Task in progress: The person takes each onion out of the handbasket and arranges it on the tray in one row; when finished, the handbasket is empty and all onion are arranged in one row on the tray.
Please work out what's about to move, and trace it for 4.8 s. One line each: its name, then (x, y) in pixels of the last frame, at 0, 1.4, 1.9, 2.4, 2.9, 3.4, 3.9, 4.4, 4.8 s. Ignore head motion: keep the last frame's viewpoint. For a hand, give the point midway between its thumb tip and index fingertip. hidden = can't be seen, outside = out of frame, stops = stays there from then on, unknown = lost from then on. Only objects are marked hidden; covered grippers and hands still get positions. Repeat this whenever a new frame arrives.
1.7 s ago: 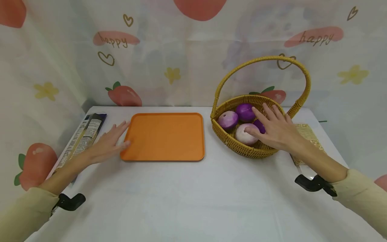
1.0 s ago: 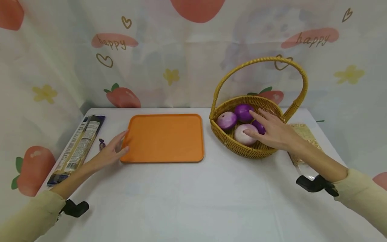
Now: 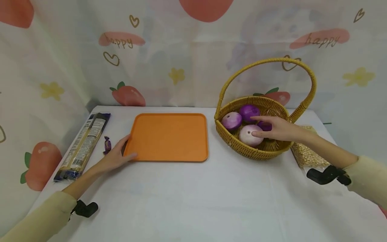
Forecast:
pale white-pink onion: (251, 135) (251, 135) (247, 136) (246, 136) (247, 137) (249, 137) (250, 135) (251, 132) (253, 127)
right hand: (258, 127) (249, 130) (248, 131) (245, 133) (245, 135) (246, 135) (247, 133) (249, 129) (253, 123)

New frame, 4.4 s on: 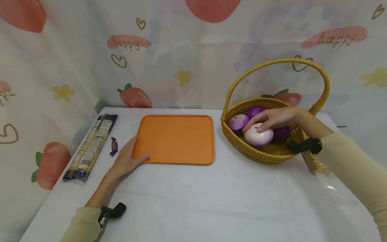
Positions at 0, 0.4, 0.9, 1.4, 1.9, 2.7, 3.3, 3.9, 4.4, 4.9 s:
pale white-pink onion: (259, 135) (261, 130) (263, 121) (257, 116) (252, 116) (239, 125) (222, 129) (210, 129) (194, 130) (179, 124)
right hand: (257, 131) (261, 126) (266, 116) (261, 108) (259, 106) (245, 116) (225, 122) (213, 123) (198, 124) (181, 117)

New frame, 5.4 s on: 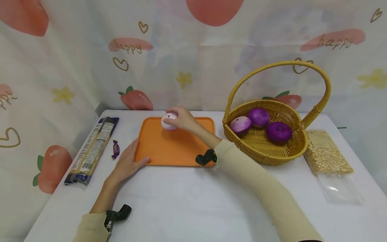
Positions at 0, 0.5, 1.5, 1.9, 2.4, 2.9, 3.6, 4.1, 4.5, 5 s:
right hand: (172, 116) (167, 118) (167, 114) (185, 129) (207, 134) (222, 139) (239, 139) (251, 133) (264, 134) (272, 135)

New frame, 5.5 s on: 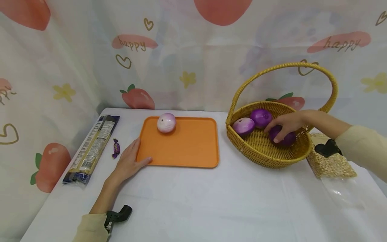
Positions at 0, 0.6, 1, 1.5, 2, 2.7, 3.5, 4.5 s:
dark purple onion: (282, 136) (282, 136) (282, 137) (281, 135) (279, 130) (272, 124) (270, 120) (265, 124)
right hand: (273, 137) (274, 135) (274, 138) (272, 136) (271, 129) (266, 125) (267, 118) (263, 122)

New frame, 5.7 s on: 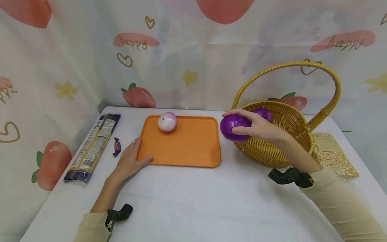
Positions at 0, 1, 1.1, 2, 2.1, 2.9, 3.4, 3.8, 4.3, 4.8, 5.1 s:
dark purple onion: (236, 128) (207, 117) (207, 116) (200, 120) (200, 120) (200, 121) (200, 121) (200, 121) stops
right hand: (234, 123) (208, 110) (207, 110) (201, 116) (201, 117) (201, 118) (200, 119) (200, 118) (201, 117) (201, 111) (201, 113)

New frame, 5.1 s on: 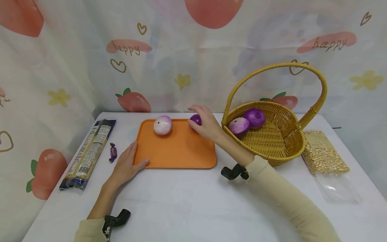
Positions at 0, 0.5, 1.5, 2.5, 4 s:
right hand: (195, 115) (205, 121) (245, 122) (243, 118) (240, 123)

